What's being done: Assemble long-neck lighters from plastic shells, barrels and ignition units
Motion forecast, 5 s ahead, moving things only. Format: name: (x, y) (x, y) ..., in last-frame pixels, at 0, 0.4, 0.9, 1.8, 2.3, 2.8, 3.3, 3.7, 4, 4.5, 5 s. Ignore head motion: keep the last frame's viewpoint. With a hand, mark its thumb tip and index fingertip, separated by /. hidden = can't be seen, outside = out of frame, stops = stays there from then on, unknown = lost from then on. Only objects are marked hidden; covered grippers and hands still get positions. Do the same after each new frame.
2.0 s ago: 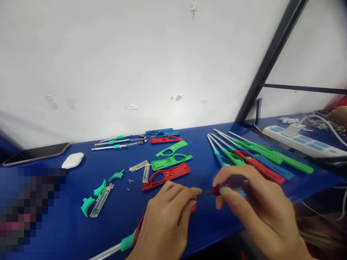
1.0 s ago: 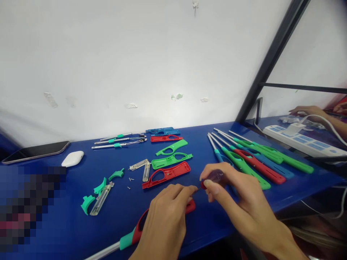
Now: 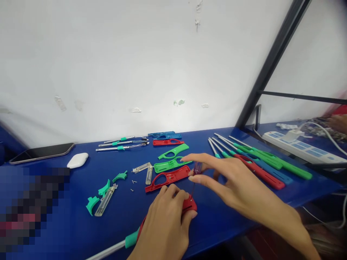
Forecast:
small purple-handled screwdriver: (196, 179) (197, 181) (195, 181) (197, 181) (197, 181) (203, 181) (203, 185) (201, 186) (197, 183) stops
left hand: (187, 210)/(190, 206) (188, 210)/(190, 204) (188, 211)/(189, 205) (188, 210)/(190, 205) (190, 210)/(190, 204) (189, 210)/(190, 204) (188, 211)/(191, 197) (185, 197)/(194, 201) (185, 197)/(193, 204) (187, 197)/(195, 199) (184, 197)/(193, 203)
right hand: (194, 173)/(182, 161) (195, 175)/(186, 176) (198, 173)/(179, 169) (199, 180)/(186, 177) (200, 180)/(185, 176) (195, 180)/(203, 178) (187, 168)/(224, 182) (186, 169)/(217, 186) (195, 174)/(186, 170) (190, 171)/(207, 177) (199, 173)/(197, 177)

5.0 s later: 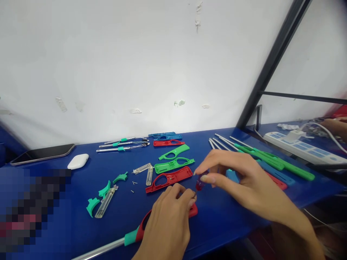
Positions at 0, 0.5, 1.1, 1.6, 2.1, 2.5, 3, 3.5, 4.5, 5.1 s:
small purple-handled screwdriver: (199, 186) (204, 189) (201, 186) (199, 184) (199, 186) (202, 187) (215, 154) (209, 176) stops
red long-neck lighter: (144, 230) (142, 229) (142, 229) (143, 229) (142, 229) (142, 229) (145, 228) (147, 220) (155, 200) (163, 182)
left hand: (185, 198)/(194, 205) (189, 200)/(197, 203) (188, 199)/(196, 202) (186, 197)/(196, 200) (187, 198)/(196, 202) (188, 200)/(197, 202) (181, 215)/(182, 195) (162, 214)/(175, 206) (169, 196)/(178, 186) (151, 187)/(162, 172)
right hand: (200, 175)/(198, 178) (192, 170)/(228, 182) (195, 172)/(216, 180) (200, 173)/(196, 177) (197, 178)/(191, 172) (190, 176)/(220, 182) (208, 155)/(216, 156) (204, 185)/(203, 187) (187, 202)/(173, 188) (196, 181)/(184, 171)

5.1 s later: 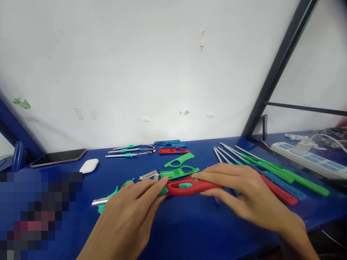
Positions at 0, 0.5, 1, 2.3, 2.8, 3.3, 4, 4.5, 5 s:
red long-neck lighter: (169, 189) (169, 189) (228, 159) (208, 190) (199, 194) stops
red plastic shell half: (174, 150) (174, 150) (174, 150) (174, 150) (172, 152) (167, 150) (140, 190) (155, 191) (167, 234)
left hand: (161, 193)/(170, 179) (157, 191)/(168, 179) (149, 186)/(159, 174) unknown
right hand: (203, 189)/(192, 179) (205, 186)/(196, 179) (233, 158)/(237, 166) (203, 159)/(199, 154) (182, 153)/(182, 149) (180, 143)/(180, 140) (139, 172)/(142, 168) (154, 186)/(163, 197) (164, 217)/(172, 214)

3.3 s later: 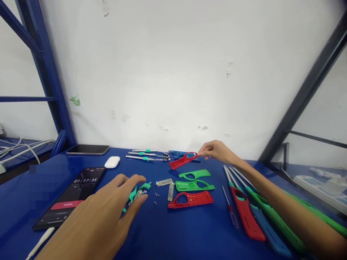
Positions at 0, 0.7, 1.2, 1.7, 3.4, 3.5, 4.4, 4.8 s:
red plastic shell half: (184, 160) (172, 190) (183, 195) (189, 242) (189, 242) (189, 242) (182, 243) (183, 243)
metal barrel with teal collar and wires: (146, 159) (146, 159) (146, 159) (146, 159) (151, 226) (151, 238) (144, 238) (145, 239)
left hand: (139, 191)/(144, 181) (174, 180)/(171, 191) (134, 176)/(134, 179) (131, 183)/(130, 186) (163, 219)/(165, 217) unknown
right hand: (197, 155)/(196, 152) (176, 174)/(171, 171) (182, 190)/(188, 203) (183, 225)/(190, 225) (188, 224)/(179, 211) (185, 229)/(178, 229) (177, 236)/(168, 244) (176, 238)/(169, 239)

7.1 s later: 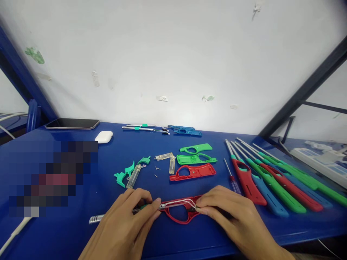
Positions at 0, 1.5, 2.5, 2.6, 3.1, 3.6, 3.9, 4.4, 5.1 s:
red plastic shell half: (190, 209) (190, 208) (190, 209) (189, 209) (190, 209) (194, 209) (195, 210) (195, 212) (197, 212)
teal plastic trigger: (119, 178) (119, 178) (121, 181) (118, 183) (114, 184) (167, 201) (181, 205) (181, 213) (188, 212)
left hand: (154, 210)/(162, 204) (153, 208)/(163, 201) (120, 183)/(123, 175) (118, 184)/(120, 178) (116, 182)/(120, 178) (172, 200)/(171, 192) (181, 203)/(180, 202) (158, 215)/(173, 212) (168, 215)/(181, 210)
right hand: (200, 210)/(196, 210) (193, 212)/(193, 211) (199, 208)/(196, 210) (199, 209)/(196, 210) (199, 209)/(196, 211) (200, 207)/(196, 209) (201, 206)/(197, 208) (199, 208)/(195, 209) (203, 209)/(198, 210)

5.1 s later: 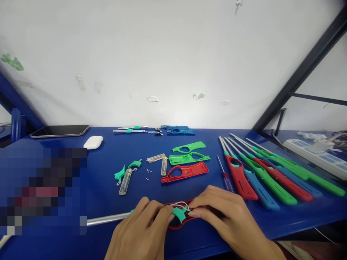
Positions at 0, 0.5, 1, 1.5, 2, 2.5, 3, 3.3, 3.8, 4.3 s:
metal barrel with teal collar and wires: (138, 214) (137, 213) (139, 214) (146, 211) (144, 203) (144, 205) stops
left hand: (159, 219)/(173, 213) (156, 219)/(174, 217) (160, 215)/(175, 215) (162, 208)/(175, 198) (150, 201)/(160, 202) (158, 198)/(162, 200) (154, 198)/(160, 203) (152, 200)/(160, 201) (147, 206)/(160, 204) (155, 205)/(170, 205)
right hand: (191, 211)/(188, 212) (190, 216)/(191, 218) (188, 222)/(181, 210) (191, 218)/(181, 208) (192, 216)/(183, 207) (192, 214)/(184, 206) (192, 215)/(181, 207) (190, 216)/(181, 208) (191, 212)/(181, 206) (191, 213)/(182, 204)

